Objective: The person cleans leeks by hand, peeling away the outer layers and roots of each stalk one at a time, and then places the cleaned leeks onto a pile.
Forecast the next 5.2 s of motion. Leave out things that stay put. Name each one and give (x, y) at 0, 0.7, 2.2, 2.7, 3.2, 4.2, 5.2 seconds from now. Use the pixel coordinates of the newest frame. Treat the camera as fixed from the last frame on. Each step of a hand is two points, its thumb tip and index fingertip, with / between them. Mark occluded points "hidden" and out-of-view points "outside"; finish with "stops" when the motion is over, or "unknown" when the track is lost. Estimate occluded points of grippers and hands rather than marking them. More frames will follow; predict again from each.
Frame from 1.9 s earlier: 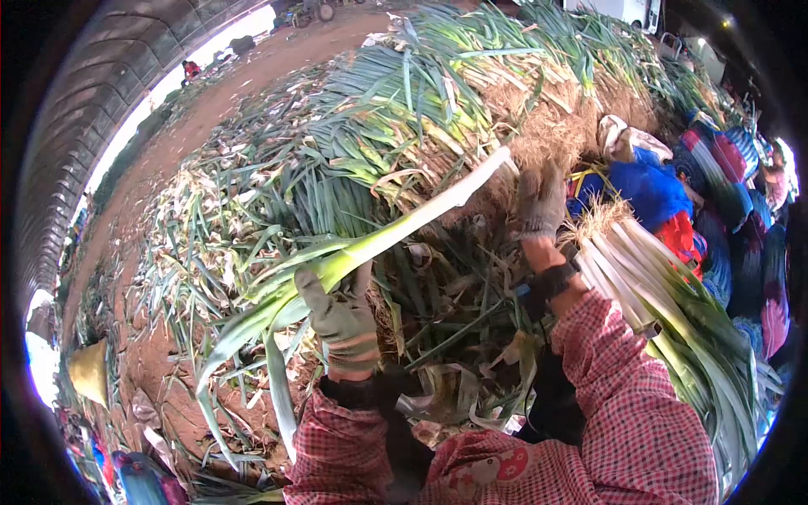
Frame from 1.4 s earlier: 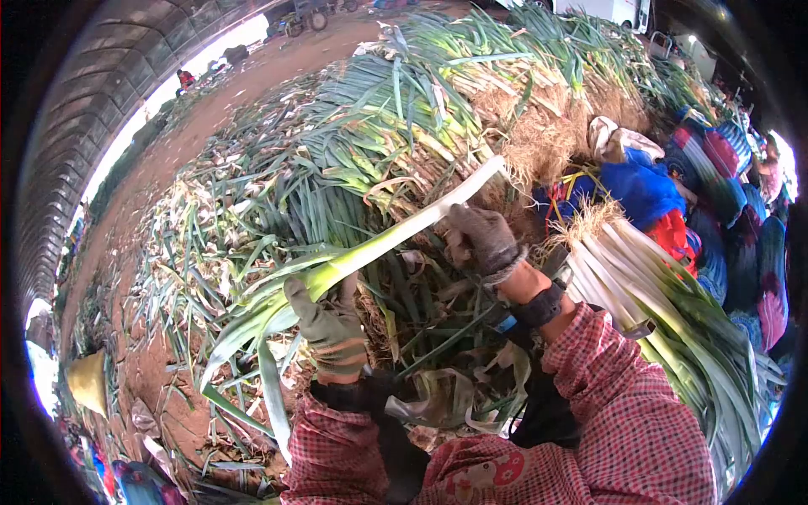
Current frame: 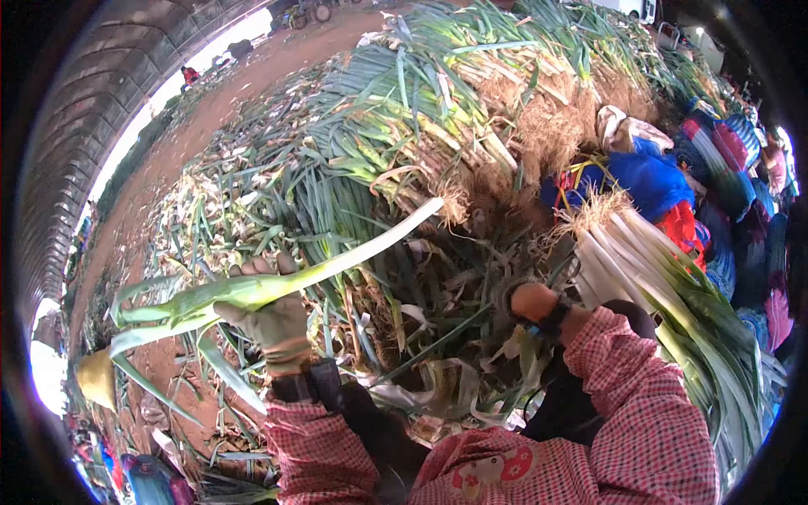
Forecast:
long leek with white stalk and green leaves: (280, 287) (366, 277) (336, 299) (332, 296) (296, 286) hidden (698, 269)
left hand: (217, 302)/(239, 267) (281, 273)/(302, 268) (255, 280)/(282, 317) (229, 285)/(262, 317) (217, 292)/(232, 311) (480, 304)/(486, 302) (645, 247)/(637, 223)
right hand: (491, 301)/(484, 292) (412, 246)/(411, 215) (459, 240)/(450, 248) (502, 209)/(490, 222) (556, 196)/(561, 182) unknown

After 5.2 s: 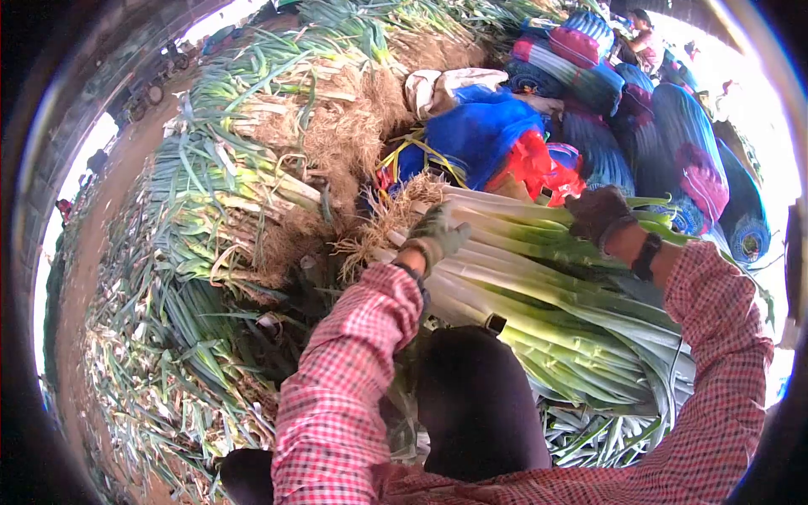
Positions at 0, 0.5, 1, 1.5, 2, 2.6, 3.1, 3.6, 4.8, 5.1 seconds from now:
long leek with white stalk and green leaves: (555, 216) (529, 213) (528, 211) (562, 218) (573, 224) (562, 226) (561, 226) (555, 219) hidden hidden
left hand: (468, 226)/(452, 201) (470, 228)/(447, 200) (480, 238)/(459, 201) (480, 238)/(465, 204) (481, 237)/(465, 203) (472, 242)/(464, 207) (464, 243)/(459, 208) (464, 244)/(466, 204) (138, 422)/(134, 407) (166, 431)/(169, 421)
right hand: (575, 228)/(574, 205) (554, 221)/(554, 212) (549, 224)/(530, 208) (605, 246)/(602, 231) (600, 248)/(601, 240) (599, 245)/(597, 243) (609, 238)/(611, 235) (598, 243)/(596, 229) (360, 366)/(343, 319) (337, 434)/(325, 425)

